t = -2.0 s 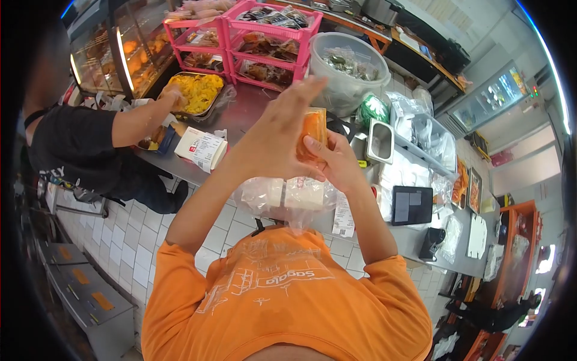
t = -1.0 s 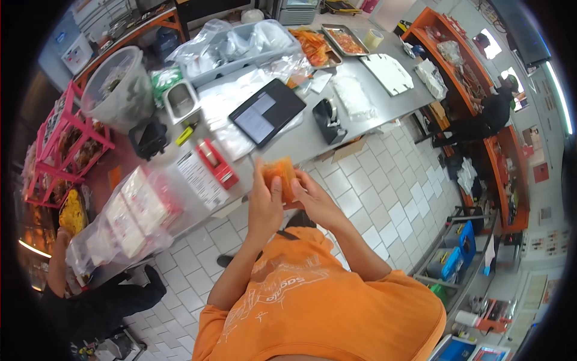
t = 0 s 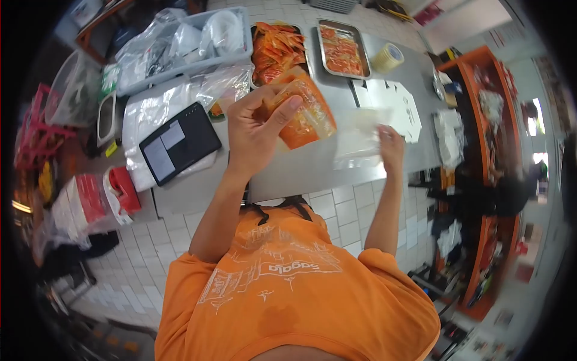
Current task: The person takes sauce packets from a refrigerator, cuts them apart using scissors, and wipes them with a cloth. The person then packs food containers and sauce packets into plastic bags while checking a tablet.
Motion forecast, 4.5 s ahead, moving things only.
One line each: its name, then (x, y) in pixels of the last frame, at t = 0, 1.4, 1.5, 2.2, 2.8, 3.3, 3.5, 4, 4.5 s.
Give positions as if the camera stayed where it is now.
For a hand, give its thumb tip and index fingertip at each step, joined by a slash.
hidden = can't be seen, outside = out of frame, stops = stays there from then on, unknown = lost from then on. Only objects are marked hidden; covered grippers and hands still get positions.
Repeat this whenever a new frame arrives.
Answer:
strip of orange sauce packets: (302, 110) (307, 136) (308, 136) (305, 130) (307, 140) (308, 135) (309, 133) (317, 127) (348, 108)
clear plastic pack of white tissues: (359, 140) (387, 122) stops
crumpled white tissue: hidden (291, 166) (291, 164) (290, 149) (294, 129) (310, 91) (301, 123) (334, 134) (365, 146)
left hand: (303, 91)/(293, 109) (296, 180)/(278, 166) (298, 179)/(278, 166) (308, 166)/(286, 154) (308, 165)/(287, 153) unknown
right hand: (378, 128)/(378, 126) (308, 164)/(302, 160) (307, 169)/(301, 168) (304, 156)/(298, 157) (314, 117)/(307, 114) (319, 96)/(312, 94) (320, 112)/(313, 112) (345, 102)/(342, 99) (383, 150)/(380, 148)

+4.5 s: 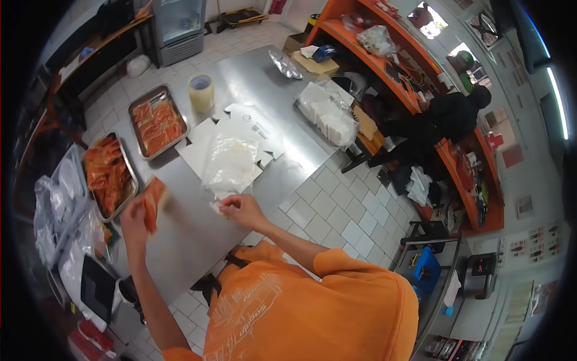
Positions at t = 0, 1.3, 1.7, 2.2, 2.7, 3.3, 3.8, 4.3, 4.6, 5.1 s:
strip of orange sauce packets: (151, 204) (150, 238) (151, 224) (152, 225) (154, 223) (162, 219) (165, 223) hidden hidden hidden
crumpled white tissue: (219, 206) (173, 209) (168, 240) (173, 180) (177, 196) (158, 178) (158, 178) hidden hidden hidden
left hand: (141, 206)/(145, 197) (171, 260)/(148, 252) (171, 261)/(152, 248) (171, 261)/(151, 248) (170, 260)/(151, 248) (176, 291)/(155, 282) (265, 356)/(270, 353) outside unknown
right hand: (222, 209)/(221, 207) (174, 220)/(169, 222) (162, 223)/(159, 226) (170, 185)/(165, 186) (177, 200)/(172, 201) (166, 176)/(171, 162) (167, 193)/(182, 176) unknown

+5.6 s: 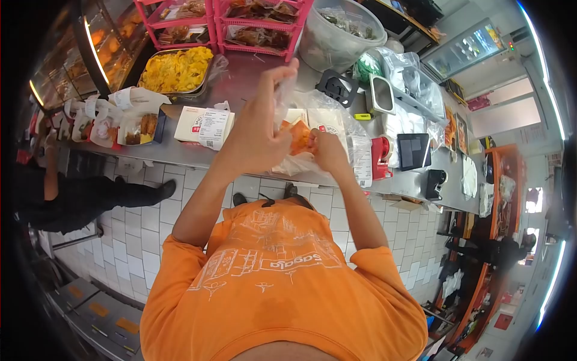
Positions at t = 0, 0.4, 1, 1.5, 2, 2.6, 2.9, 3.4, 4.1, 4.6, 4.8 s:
strip of orange sauce packets: (299, 137) (298, 130) (298, 130) (298, 130) (321, 137) (360, 150) (335, 163) (308, 177) (312, 146) (323, 123) (323, 123)
clear plastic bag of food boxes: (311, 135) (308, 134) (298, 138) (301, 143) (324, 128) (305, 123) (319, 150) (278, 156) (297, 149) (303, 147) (303, 147)
left hand: (281, 125)/(291, 76) (256, 115)/(247, 65) (327, 161)/(329, 140) (316, 137)/(306, 122) (352, 100)/(350, 78) (349, 82)/(368, 72) (331, 77)/(333, 57) (300, 132)/(297, 131) (294, 115)/(293, 116) (301, 140)/(301, 134) (300, 139)/(302, 133)
right hand: (313, 153)/(311, 144) (413, 118)/(419, 104) (295, 137)/(301, 124) (288, 150)/(281, 139) (366, 158)/(385, 133) (338, 155)/(369, 120) (322, 145)/(338, 117) (394, 103)/(391, 100) (383, 94)/(383, 94) (323, 134)/(322, 132) (332, 139)/(329, 131)

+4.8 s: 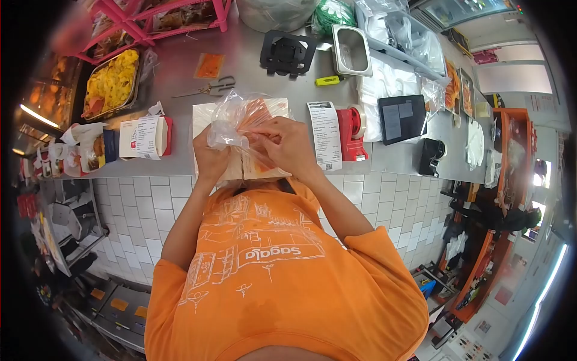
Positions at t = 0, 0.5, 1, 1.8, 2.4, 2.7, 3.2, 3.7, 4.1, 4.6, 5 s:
strip of clear tape: hidden hidden hidden hidden hidden hidden hidden hidden (375, 192) (357, 194) (351, 134)
left hand: (228, 137)/(229, 129) (222, 145)/(231, 134) (229, 146)/(235, 136) (228, 141)/(225, 133) (227, 140)/(227, 134) (229, 142)/(227, 136) (308, 219)/(313, 217) (351, 165)/(358, 162) (359, 162)/(347, 175) (348, 171)/(344, 176) (320, 128)/(327, 125)
right hand: (257, 137)/(252, 128) (238, 139)/(236, 135) (243, 136)/(240, 129) (237, 131)/(239, 127) (231, 139)/(232, 132) (239, 132)/(237, 132) (357, 151)/(365, 150) (366, 179)/(361, 181) (378, 205)/(371, 214) (366, 207)/(363, 215) (372, 140)/(381, 147)

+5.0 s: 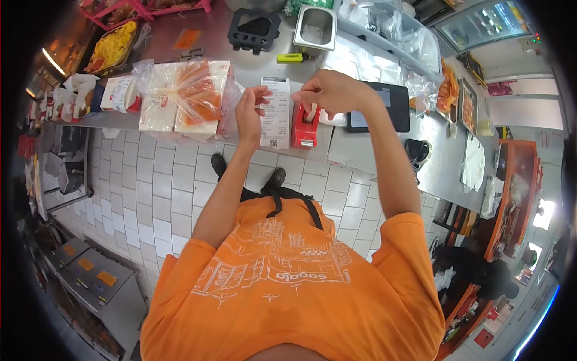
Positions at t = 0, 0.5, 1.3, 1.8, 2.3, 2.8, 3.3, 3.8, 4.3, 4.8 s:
strip of orange sauce packets: (197, 94) (197, 94) (197, 94) (197, 94) (208, 97) (244, 130) hidden hidden hidden hidden
clear plastic bag of food boxes: (185, 97) (185, 97) (185, 97) (185, 97) (188, 100) (211, 133) (463, 187) (458, 179) stops
printed paper receipt: (275, 113) (274, 113) (242, 85) (184, 131) (193, 123) (340, 158) (455, 198) (457, 179) stops
strip of clear tape: (280, 94) (275, 77) (239, 87) (173, 110) hidden hidden hidden hidden hidden hidden
black tablet: (388, 108) (388, 108) (388, 108) (388, 108) (388, 108) (388, 108) (379, 109) (385, 109) (374, 106) (384, 100)
left hand: (253, 88)/(266, 89) (263, 75)/(263, 78) (212, 109)/(211, 115) (149, 115)/(140, 112) (155, 117)/(158, 111) (147, 125)/(162, 104) (352, 93)/(365, 81) (376, 97)/(386, 80) (380, 103)/(377, 80) (378, 78)/(353, 64)
right hand: (292, 92)/(313, 107) (285, 78)/(301, 83) (268, 81)/(280, 83) (201, 112)/(219, 115) (225, 109)/(236, 100) (254, 185)/(268, 152) (461, 223)/(463, 209) (465, 158)/(468, 154) (401, 100)/(406, 107) (429, 107)/(415, 105)

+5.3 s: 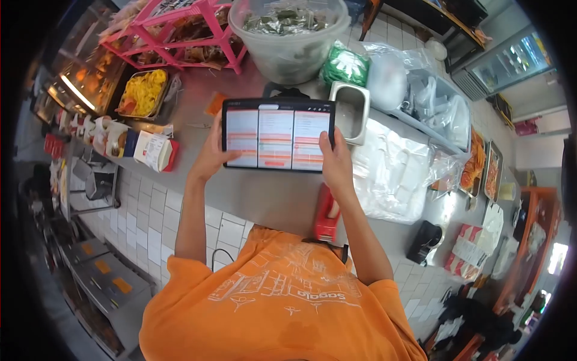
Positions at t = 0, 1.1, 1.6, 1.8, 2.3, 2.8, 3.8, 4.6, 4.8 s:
black tablet: (279, 135) (283, 103) stops
white and red food box: (155, 151) (155, 151) (156, 150) (174, 157) (179, 159) (179, 159) (203, 165) (204, 163) (212, 162)
printed paper receipt: (156, 150) (156, 150) (156, 151) (177, 157) (268, 192) (284, 190) (276, 184) stops
red tape dispenser: (327, 215) (327, 215) (327, 215) (327, 215) (327, 215) (318, 209) (274, 201) stops
left hand: (243, 149)/(230, 110) (214, 102)/(206, 81) (142, 147)/(139, 140) (161, 155)/(151, 145) (263, 194)/(273, 173) (274, 203)/(292, 161) (197, 183)/(196, 152) (199, 178)/(195, 150) (204, 182)/(203, 150)
right hand: (323, 133)/(327, 126) (257, 147)/(274, 138) (163, 165)/(173, 153) (181, 159)/(191, 144) (273, 208)/(287, 206) (300, 219)/(329, 223) (242, 199)/(249, 193) (291, 155)/(301, 146) (389, 182)/(392, 180)

